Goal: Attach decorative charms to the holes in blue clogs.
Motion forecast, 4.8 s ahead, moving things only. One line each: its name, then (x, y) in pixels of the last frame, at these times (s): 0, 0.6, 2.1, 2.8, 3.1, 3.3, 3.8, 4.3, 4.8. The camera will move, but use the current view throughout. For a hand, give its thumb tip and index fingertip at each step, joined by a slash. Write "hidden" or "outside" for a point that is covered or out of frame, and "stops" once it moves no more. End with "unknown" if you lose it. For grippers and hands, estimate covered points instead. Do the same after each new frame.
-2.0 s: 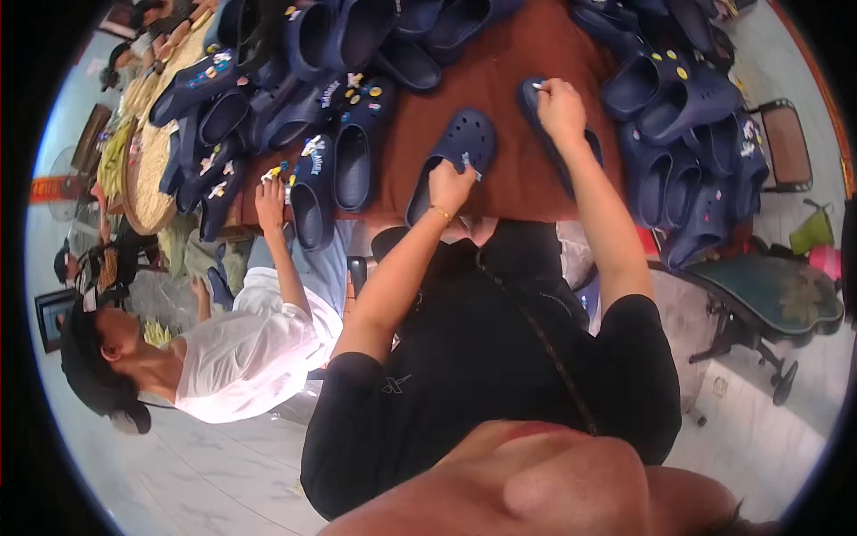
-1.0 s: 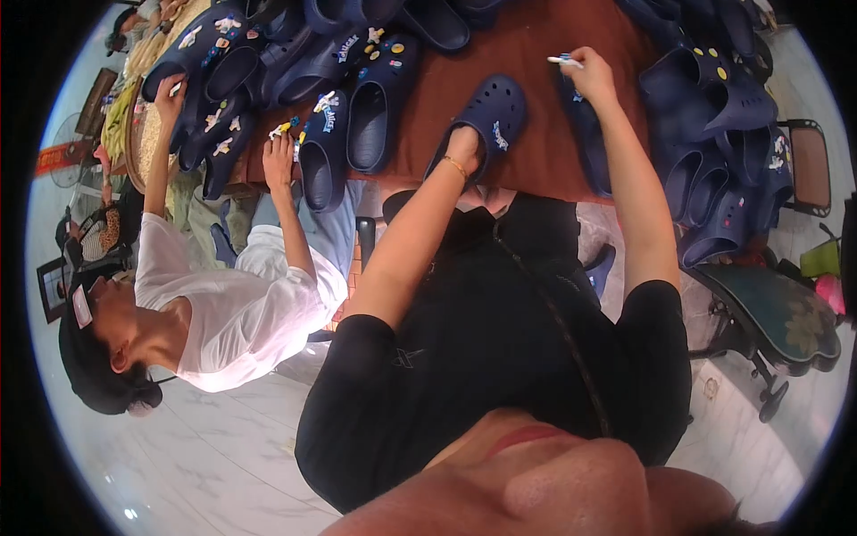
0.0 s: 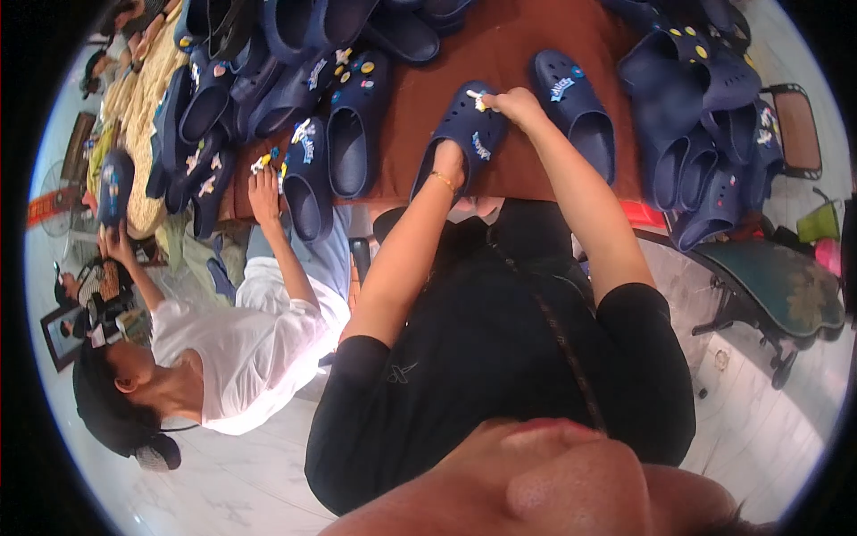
navy blue clog: (463, 137) (443, 132) (458, 138) (455, 140) (456, 144) (457, 139) (461, 139) (463, 140) (460, 148)
white cartoon charm: (477, 99) (456, 87) (476, 94) (476, 97) (478, 101) (478, 95) (482, 99) (486, 96) hidden
blue lettering charm: (562, 87) hidden (487, 122) (488, 123) (487, 128) (486, 126) (488, 129) stops
left hand: (461, 123)/(475, 124) (432, 140)/(434, 131) (469, 124)/(476, 120) (472, 121)/(481, 116) (469, 127)/(477, 121) (471, 122)/(479, 116) (462, 121)/(471, 115) stops
right hand: (486, 103)/(504, 111) (517, 62)/(516, 56) (493, 127)/(484, 97) (491, 134)/(492, 116) (492, 138)/(498, 118) (493, 135)/(501, 119) (573, 64)/(575, 64) (494, 81)/(494, 76) (459, 111)/(452, 101)

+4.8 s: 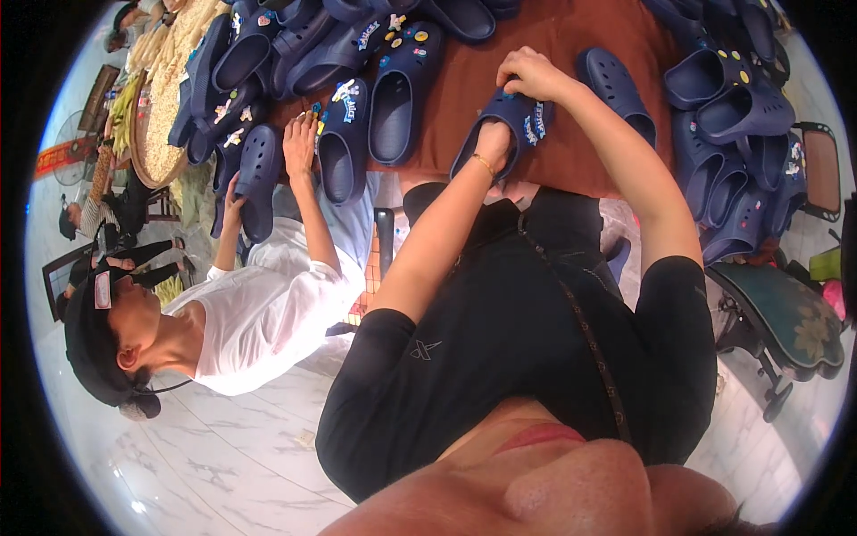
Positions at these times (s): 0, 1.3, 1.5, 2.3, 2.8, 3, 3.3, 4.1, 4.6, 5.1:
navy blue clog: (506, 131) (498, 126) (504, 110) (504, 121) (507, 130) (503, 130) (505, 127) outside hidden hidden
navy blue clog: (617, 96) (617, 96) (617, 96) (617, 96) (617, 96) (617, 96) (617, 96) (617, 96) (628, 113) (558, 109)
white cartoon charm: hidden hidden (532, 80) (541, 88) (544, 92) (542, 93) (543, 92) hidden hidden hidden
left hand: (516, 103)/(522, 96) (502, 119)/(502, 118) (495, 113)/(502, 107) (503, 119)/(511, 111) (507, 122)/(515, 113) (508, 125)/(515, 116) (509, 125)/(516, 119) outside (502, 113)/(494, 92) (538, 129)/(515, 96)
right hand: (510, 94)/(504, 84) (498, 74)/(492, 67) (457, 115)/(463, 100) (523, 79)/(519, 73) (515, 90)/(507, 76) (515, 96)/(504, 79) (519, 84)/(513, 69) (581, 138)/(580, 135) (636, 148)/(646, 140) (642, 115)/(656, 103)

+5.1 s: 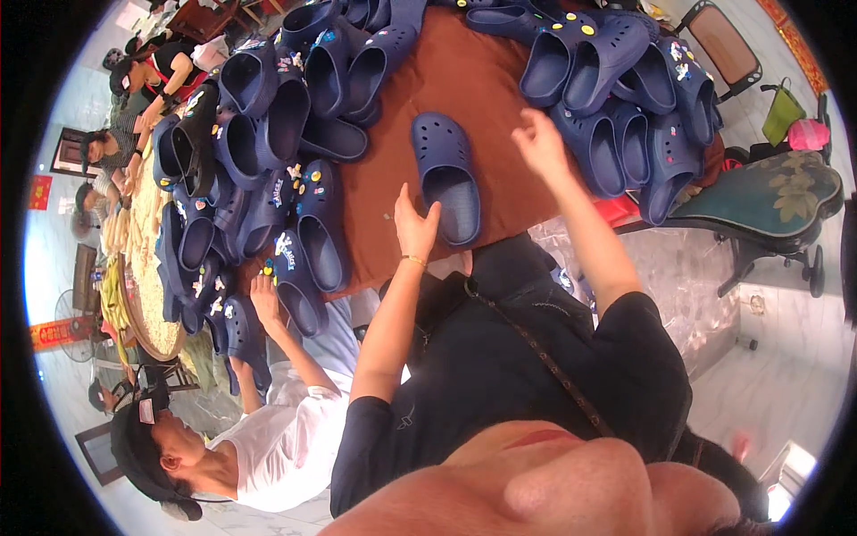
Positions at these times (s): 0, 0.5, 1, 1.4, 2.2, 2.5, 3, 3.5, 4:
navy blue clog: (446, 177) (446, 177) (440, 179) (412, 203) (417, 193) stops
navy blue clog: (554, 59) (549, 59) (493, 153) (499, 154) (491, 151) stops
round yellow charm: hidden hidden (513, 125) (515, 119) hidden hidden (437, 155) stops
left hand: (438, 205)/(409, 188) (436, 214)/(422, 204) (423, 207)/(408, 187) (389, 231)/(378, 211) (426, 202)/(421, 197) (427, 201)/(421, 198) (423, 177)/(421, 168) (433, 193)/(429, 179) (432, 190)/(430, 179)
right hand: (515, 138)/(522, 118) (533, 102)/(533, 99) (518, 209)/(521, 198) (515, 124)/(525, 121) (510, 122)/(515, 115) (510, 114)/(516, 109) (437, 155)/(437, 150) (435, 156)/(438, 149) (446, 136)/(445, 128)

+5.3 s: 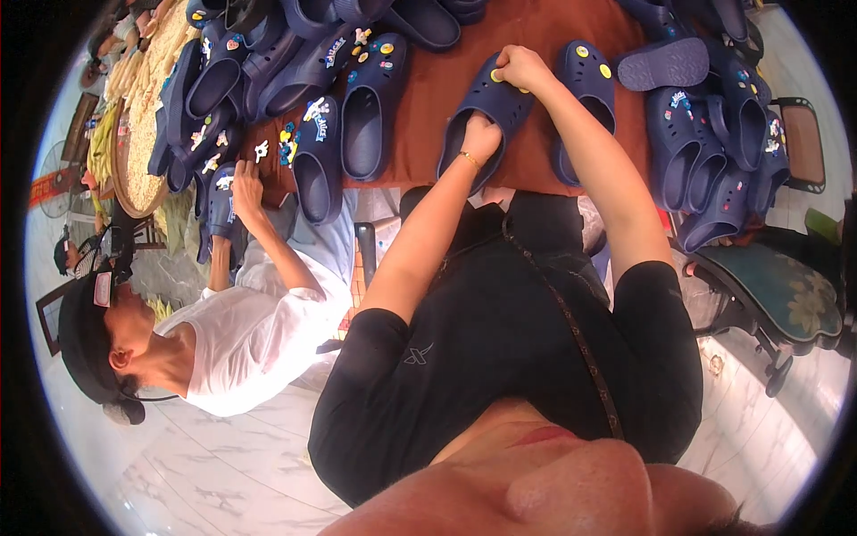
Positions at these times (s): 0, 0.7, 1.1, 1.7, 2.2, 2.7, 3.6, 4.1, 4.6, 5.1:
round yellow charm: (497, 75) (505, 73) (511, 73) (496, 76) (504, 71) (514, 67) (516, 68) (515, 70) (511, 94) (511, 93)
left hand: (504, 118)/(496, 106) (504, 118)/(497, 104) (503, 118)/(496, 104) (502, 123)/(498, 112) (508, 121)/(500, 106) (505, 118)/(494, 104) (507, 118)/(497, 103) (478, 108)/(479, 117) (506, 99)/(508, 100) (511, 97)/(514, 96)
right hand: (495, 76)/(500, 68) (509, 75)/(503, 68) (513, 70)/(508, 65) (499, 72)/(497, 67) (487, 71)/(498, 68) (516, 66)/(506, 61) (526, 68)/(509, 58) (521, 80)/(514, 67) (522, 99)/(512, 82) (526, 92)/(515, 77)

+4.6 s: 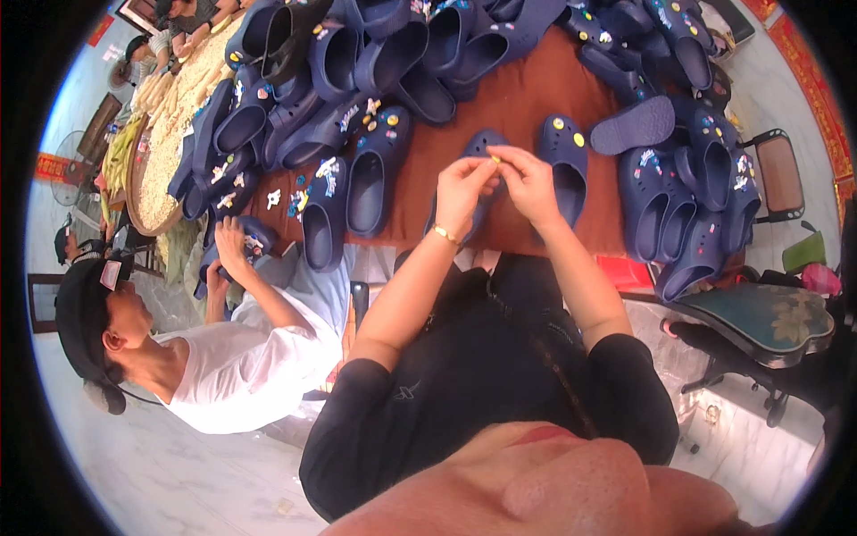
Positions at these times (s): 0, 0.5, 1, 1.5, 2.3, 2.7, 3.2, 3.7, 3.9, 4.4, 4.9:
navy blue clog: (474, 172) (474, 172) (474, 172) (470, 185) (471, 188) (472, 188) (475, 186) (473, 189) (473, 185) stops
round yellow charm: (495, 159) (497, 158) (507, 147) (490, 143) (484, 152) hidden hidden hidden hidden (484, 144) (483, 145)
left hand: (493, 165)/(495, 166) (496, 163)/(499, 163) (481, 178)/(483, 177) (481, 201)/(480, 191) (489, 204)/(484, 197) (488, 206)/(484, 197) (487, 204)/(483, 196) (486, 205)/(482, 202) (485, 205)/(481, 201) (487, 200)/(482, 194) (486, 200)/(483, 191)
right hand: (506, 165)/(498, 151) (510, 159)/(501, 146) (510, 151)/(510, 150) (490, 144)/(496, 145) (483, 153)/(493, 159) (490, 155)/(493, 160) (491, 149)/(496, 150) (487, 152)/(487, 155) (488, 153)/(493, 157) (561, 132)/(568, 123) (559, 126)/(564, 124)

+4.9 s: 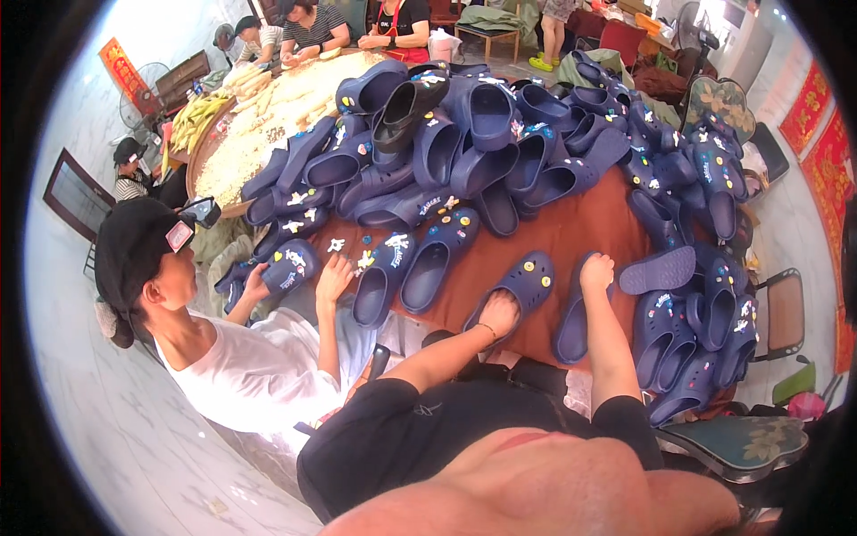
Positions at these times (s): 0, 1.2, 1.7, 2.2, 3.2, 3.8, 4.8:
right hand: (595, 263)/(599, 261) (543, 269)/(544, 269) (544, 274)/(553, 278) (550, 267)/(561, 270) (611, 274)/(616, 278) (609, 273)/(611, 276) (607, 268)/(612, 269)

